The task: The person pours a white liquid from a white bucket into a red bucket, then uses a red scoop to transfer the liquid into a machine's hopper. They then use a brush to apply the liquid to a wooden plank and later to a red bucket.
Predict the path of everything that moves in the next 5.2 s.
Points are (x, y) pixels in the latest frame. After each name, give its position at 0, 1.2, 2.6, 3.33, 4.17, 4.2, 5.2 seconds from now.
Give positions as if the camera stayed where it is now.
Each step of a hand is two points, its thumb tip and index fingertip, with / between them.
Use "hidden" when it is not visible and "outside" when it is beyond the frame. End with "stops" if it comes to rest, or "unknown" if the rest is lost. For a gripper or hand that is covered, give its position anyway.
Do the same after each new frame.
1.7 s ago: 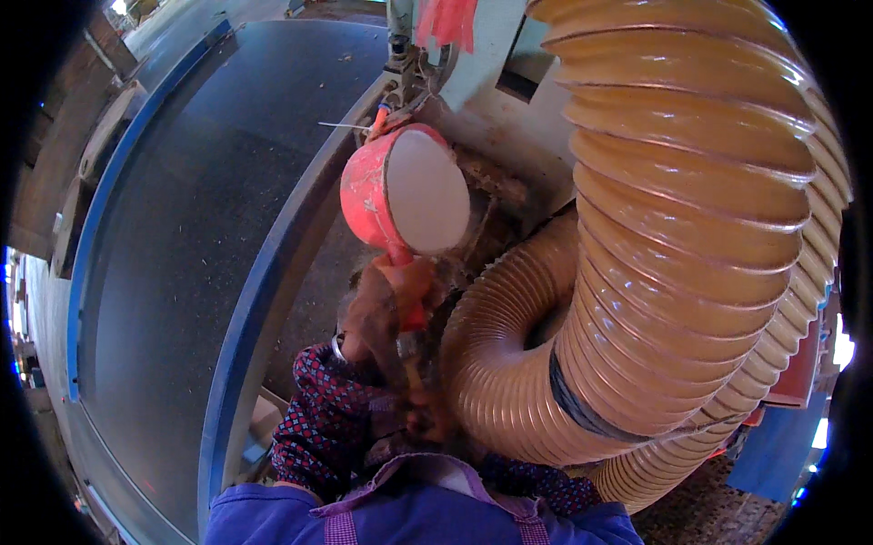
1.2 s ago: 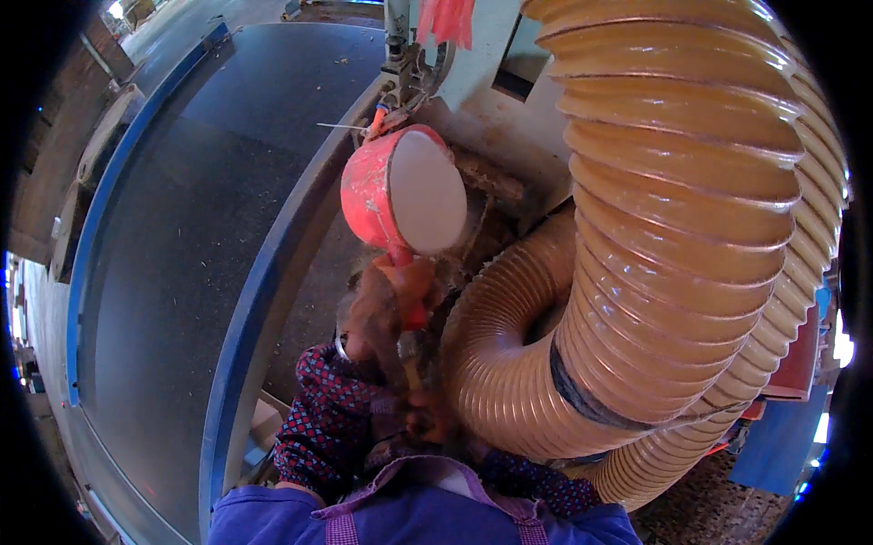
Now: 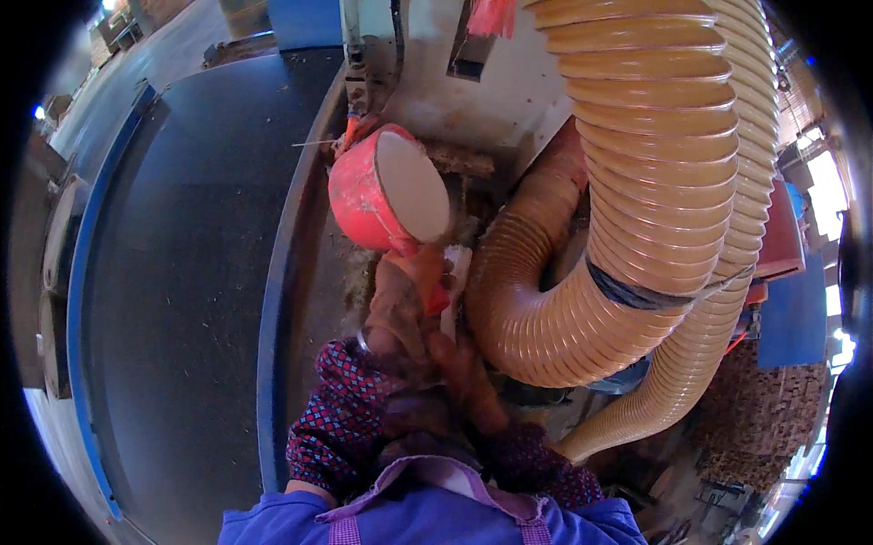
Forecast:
red plastic scoop: (389, 196) (397, 186) (400, 182) (412, 185) (416, 187) (415, 187) (431, 188)
wooden-handled brush: (450, 302) hidden (414, 347) (415, 343) (408, 337) (408, 337) (418, 345)
left hand: (440, 241)/(443, 246) (435, 245)/(437, 261) (433, 251)/(426, 258) (426, 263)/(415, 266) (403, 264)/(388, 266) (401, 264)/(387, 266) (416, 263)/(406, 262)

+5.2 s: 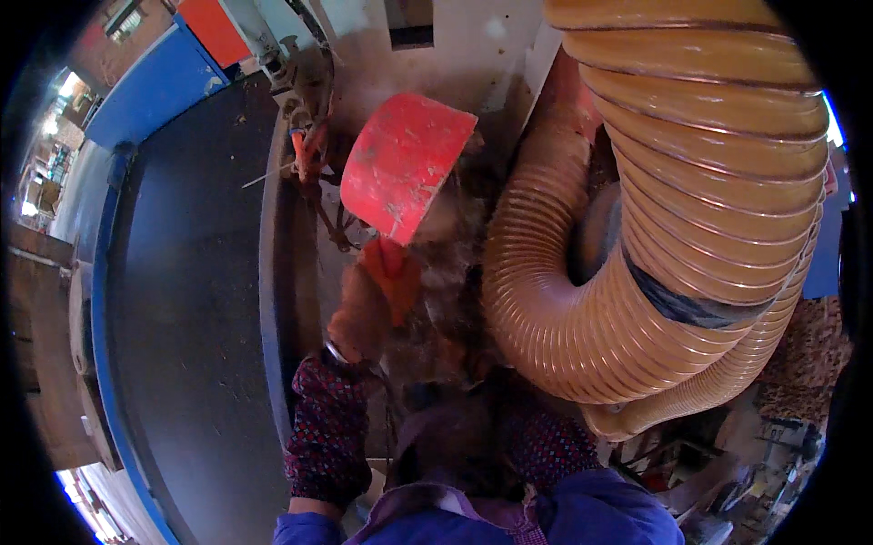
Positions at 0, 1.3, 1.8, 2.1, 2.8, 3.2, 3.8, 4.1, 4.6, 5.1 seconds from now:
red plastic scoop: (405, 173) (427, 189) (442, 194) (452, 190) (452, 196) (442, 194) (444, 196) (440, 194) (434, 185) (404, 199)
left hand: (410, 262)/(399, 261) (435, 297)/(429, 269) (372, 170)/(364, 154) (389, 158)/(396, 136) (394, 153)/(397, 141) (386, 159)/(386, 156) (369, 157)/(367, 150) (376, 153)/(373, 154) (381, 251)/(384, 249) (391, 293)/(408, 274)
right hand: (450, 325)/(463, 313) (411, 265)/(417, 251) (415, 271)/(411, 267) (424, 276)/(426, 267) (434, 269)/(433, 265) (426, 265)/(420, 279) (431, 279)/(420, 274) (422, 281)/(421, 265) (429, 262)/(418, 268) (411, 285)/(399, 279)

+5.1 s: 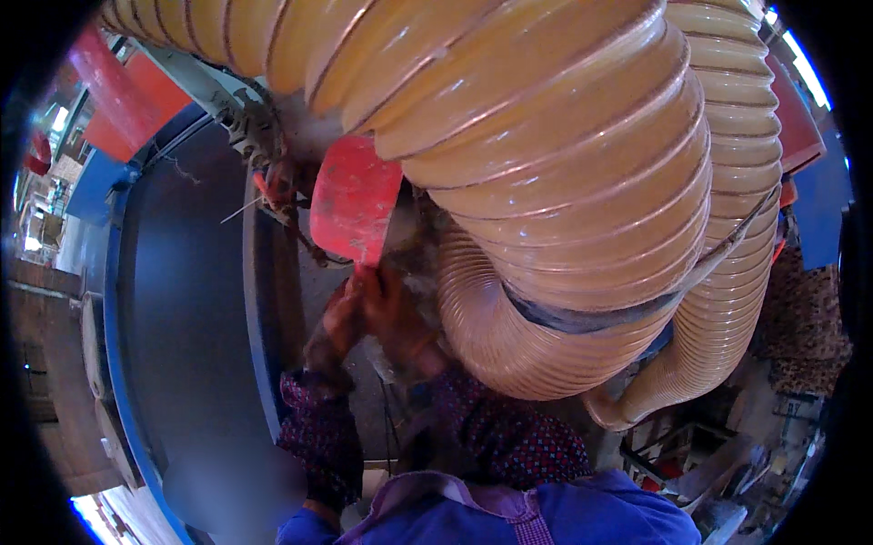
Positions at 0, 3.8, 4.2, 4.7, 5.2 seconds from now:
red plastic scoop: (356, 204) (362, 214) (377, 219) (387, 221) (373, 224)
left hand: (351, 287)/(369, 270) (412, 280)/(408, 278) (392, 274)/(394, 272) (387, 276)/(390, 272) (382, 278)/(388, 271)
right hand: (364, 278)/(359, 275) (446, 239)/(457, 217) (415, 368)/(412, 351) (400, 399)/(398, 393) (410, 417)/(410, 412)

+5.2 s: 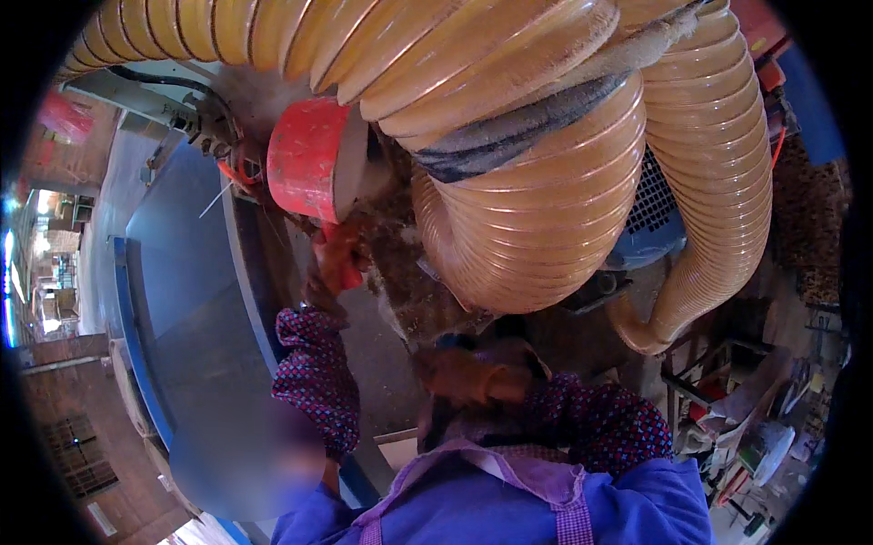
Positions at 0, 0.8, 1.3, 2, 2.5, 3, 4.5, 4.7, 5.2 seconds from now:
red plastic scoop: (316, 166) (319, 163) (320, 164) (320, 164) (320, 164) (320, 164) (303, 175) (300, 173) (299, 163)
wooden-handled brush: (442, 283) (442, 283) (442, 283) (445, 277) (507, 341) (537, 328) (488, 323) stops
left hand: (355, 225)/(362, 217) (352, 253)/(359, 238) (415, 337)/(422, 323) (440, 325)/(442, 316) (462, 331)/(462, 320) (357, 239)/(339, 233) (353, 218)/(349, 215) (349, 216)/(346, 213) (347, 216)/(348, 221)
right hand: (422, 369)/(422, 363) (428, 374)/(426, 367) (454, 309)/(458, 304) (452, 292)/(459, 285) (518, 358)/(524, 345) (554, 350)/(556, 340) (507, 337)/(507, 329) (507, 335)/(510, 326) (510, 338)/(513, 322)

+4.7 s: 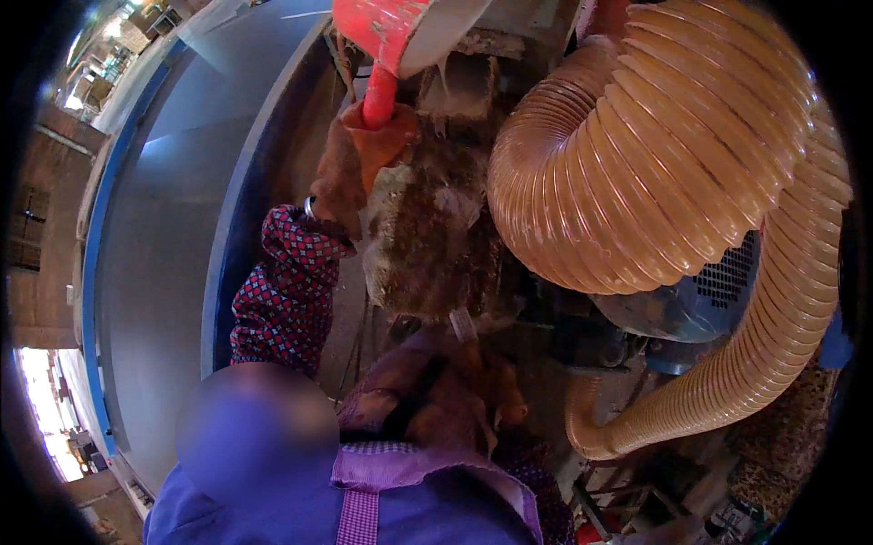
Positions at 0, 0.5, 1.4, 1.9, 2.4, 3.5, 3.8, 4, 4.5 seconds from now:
red plastic scoop: (402, 30) (405, 27) (416, 53) (431, 63) (432, 67) (420, 68) (402, 64) (418, 65) (409, 34)
wooden-handled brush: (467, 335) (466, 334) (458, 349) (481, 346) (486, 366) (470, 378) (460, 370) (468, 378) (473, 368)
left hand: (408, 121)/(406, 118) (403, 124)/(400, 132) (416, 163)/(412, 164) (431, 176)/(418, 169) (430, 159)/(428, 161) (421, 158)/(421, 155) (403, 149)/(412, 144) (434, 170)/(436, 159) (410, 138)/(412, 131)
right hand: (469, 361)/(475, 355) (470, 366)/(481, 352) (468, 382)/(476, 368) (473, 378)/(479, 361) (474, 386)/(481, 380) (462, 392)/(474, 391) (461, 386)/(469, 387) (457, 382)/(468, 388) (453, 385)/(470, 381)

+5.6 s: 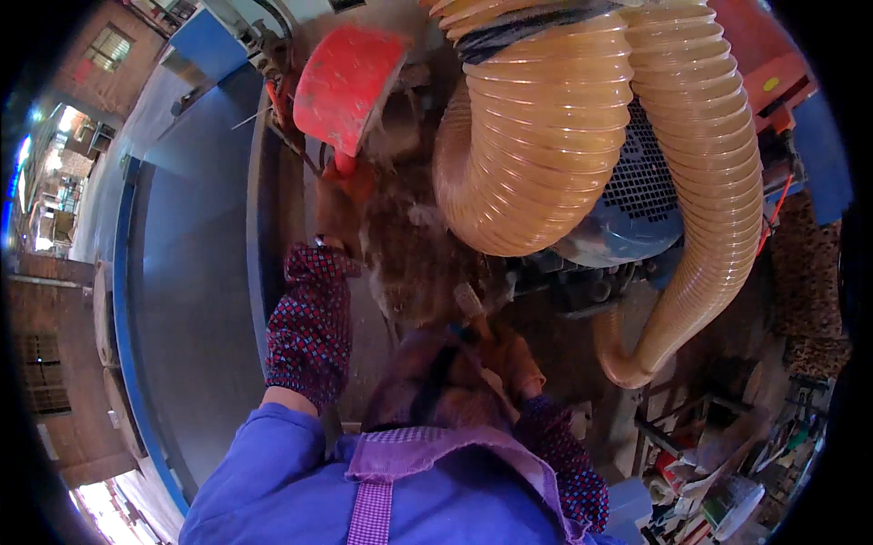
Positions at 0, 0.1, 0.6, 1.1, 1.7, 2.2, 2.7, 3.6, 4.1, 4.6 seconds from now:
red plastic scoop: (348, 93) (354, 90) (357, 92) (356, 84) (363, 87) (364, 88) (364, 92) (366, 94) (364, 93) (359, 75)
wooden-handled brush: (473, 311) (474, 310) (475, 309) (470, 311) (473, 310) (471, 307) (464, 299) (465, 293) stops
right hand: (486, 340)/(487, 335) (488, 340)/(488, 334) (484, 342)/(491, 338) (480, 343)/(481, 337) (481, 341)/(489, 334) (479, 336)/(485, 326) (476, 331)/(470, 310) (476, 334)/(475, 327) (474, 329)/(470, 314) (468, 325)/(466, 305)

